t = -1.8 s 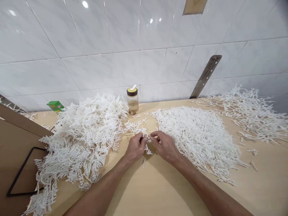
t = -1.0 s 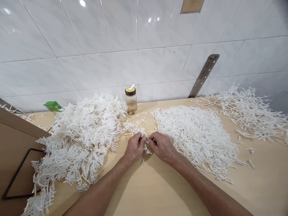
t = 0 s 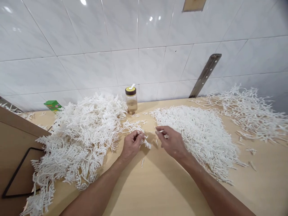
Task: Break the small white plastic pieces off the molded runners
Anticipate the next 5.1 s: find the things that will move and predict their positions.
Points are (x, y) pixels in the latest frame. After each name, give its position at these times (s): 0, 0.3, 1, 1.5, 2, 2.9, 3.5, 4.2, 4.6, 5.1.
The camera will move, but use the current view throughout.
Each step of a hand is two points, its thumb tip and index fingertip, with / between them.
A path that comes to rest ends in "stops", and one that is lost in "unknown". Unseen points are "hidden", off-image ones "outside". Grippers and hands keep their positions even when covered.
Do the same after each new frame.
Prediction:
white plastic branched runner: (145, 139) (145, 140) (135, 133) (139, 134) (144, 138) (145, 136) (145, 138) stops
left hand: (143, 134)/(144, 139) (145, 135)/(145, 140) (135, 129)/(135, 134) (137, 129)/(138, 135) (142, 132)/(142, 137) (145, 137)/(143, 140) (143, 135)/(142, 139) (145, 137)/(143, 136) stops
right hand: (158, 131)/(156, 129) (148, 139)/(147, 140) (145, 150)/(146, 154) (161, 131)/(160, 127) (152, 135)/(152, 138) (150, 134)/(152, 139) (147, 139)/(149, 142) (148, 140)/(149, 142) (147, 143)/(147, 145) (148, 140)/(149, 139)

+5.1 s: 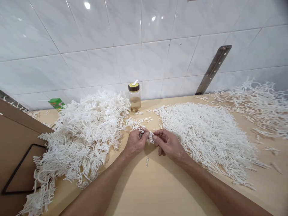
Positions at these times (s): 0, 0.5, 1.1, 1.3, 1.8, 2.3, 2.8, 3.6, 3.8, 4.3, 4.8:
left hand: (148, 132)/(149, 135) (151, 135)/(153, 137) (149, 136)/(150, 137) (149, 134)/(150, 138) (149, 134)/(150, 138) (150, 134)/(150, 138) (151, 134)/(150, 140) (149, 134)/(148, 141) (149, 135)/(147, 142) (149, 133)/(149, 139) (148, 132)/(148, 139)
right hand: (153, 137)/(153, 136) (154, 135)/(153, 139) (153, 135)/(154, 139) (152, 135)/(151, 137) (152, 135)/(151, 136) (153, 135)/(153, 139) (152, 134)/(151, 138) (152, 136)/(150, 139) (154, 135)/(152, 139) (158, 128)/(158, 135) (171, 119)/(164, 121)

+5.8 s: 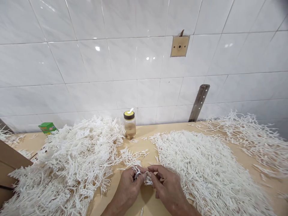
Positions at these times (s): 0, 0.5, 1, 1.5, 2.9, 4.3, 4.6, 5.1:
left hand: (147, 173)/(150, 175) (144, 172)/(145, 179) (145, 173)/(146, 181) (146, 174)/(146, 178) (146, 178)/(146, 186) (148, 178)/(147, 175) (149, 177)/(147, 174) (148, 173)/(147, 177)
right hand: (149, 171)/(146, 172) (149, 173)/(147, 177) (148, 174)/(149, 179) (150, 177)/(149, 178) (152, 176)/(152, 182) (151, 175)/(151, 180) (152, 174)/(152, 179) (149, 175)/(150, 181)

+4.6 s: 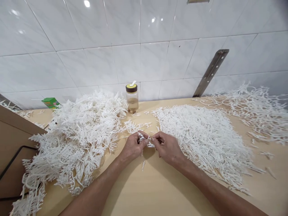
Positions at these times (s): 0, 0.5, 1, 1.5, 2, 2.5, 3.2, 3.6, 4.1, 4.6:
white plastic branched runner: (146, 141) (145, 141) (138, 135) (140, 137) (142, 136) (142, 137) (142, 137) (139, 135) (143, 138) (142, 137)
left hand: (150, 140)/(148, 139) (149, 137)/(148, 141) (142, 131)/(142, 135) (144, 132)/(144, 135) (145, 133)/(144, 140) (149, 137)/(147, 138) (146, 134)/(141, 142) (145, 133)/(140, 143) (149, 137)/(144, 144) (148, 135)/(144, 144)
right hand: (153, 138)/(153, 142) (151, 139)/(150, 143) (163, 134)/(160, 135) (147, 141)/(148, 141) (149, 136)/(151, 142) (151, 137)/(153, 142) (151, 140)/(151, 143) (157, 135)/(158, 135) (152, 138)/(151, 141) (152, 141)/(152, 143)

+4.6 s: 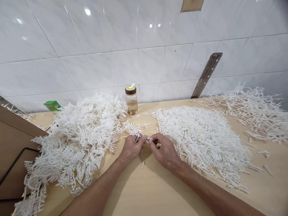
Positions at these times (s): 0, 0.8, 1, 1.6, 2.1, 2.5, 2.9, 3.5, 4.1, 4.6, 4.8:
left hand: (147, 136)/(143, 144) (145, 135)/(143, 143) (146, 136)/(142, 146) (149, 138)/(145, 144) (147, 140)/(144, 147) (140, 128)/(147, 132) (139, 128)/(148, 129) (146, 132)/(153, 128) (146, 133)/(153, 128) (144, 132)/(152, 127) (141, 129)/(149, 125)
right hand: (151, 142)/(151, 144) (155, 135)/(155, 133) (150, 138)/(149, 137) (151, 139)/(150, 142) (156, 138)/(154, 143) (160, 135)/(158, 134) (150, 139)/(149, 137) (150, 134)/(150, 141) (151, 134)/(150, 141) (151, 136)/(147, 132) (151, 139)/(146, 135)

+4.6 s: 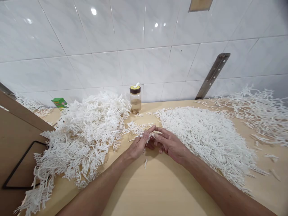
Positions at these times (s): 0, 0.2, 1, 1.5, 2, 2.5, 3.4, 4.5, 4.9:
left hand: (148, 130)/(156, 126) (145, 128)/(152, 124) (156, 138)/(155, 132) (152, 134)/(150, 142) (151, 132)/(149, 141) (155, 135)/(152, 141) (153, 136)/(152, 141) (151, 135)/(150, 140) (151, 137)/(147, 144)
right hand: (155, 135)/(151, 131) (155, 137)/(150, 134) (155, 136)/(154, 134) (156, 134)/(155, 133) (156, 134)/(156, 133) (155, 135)/(155, 138) (156, 139)/(153, 137) stops

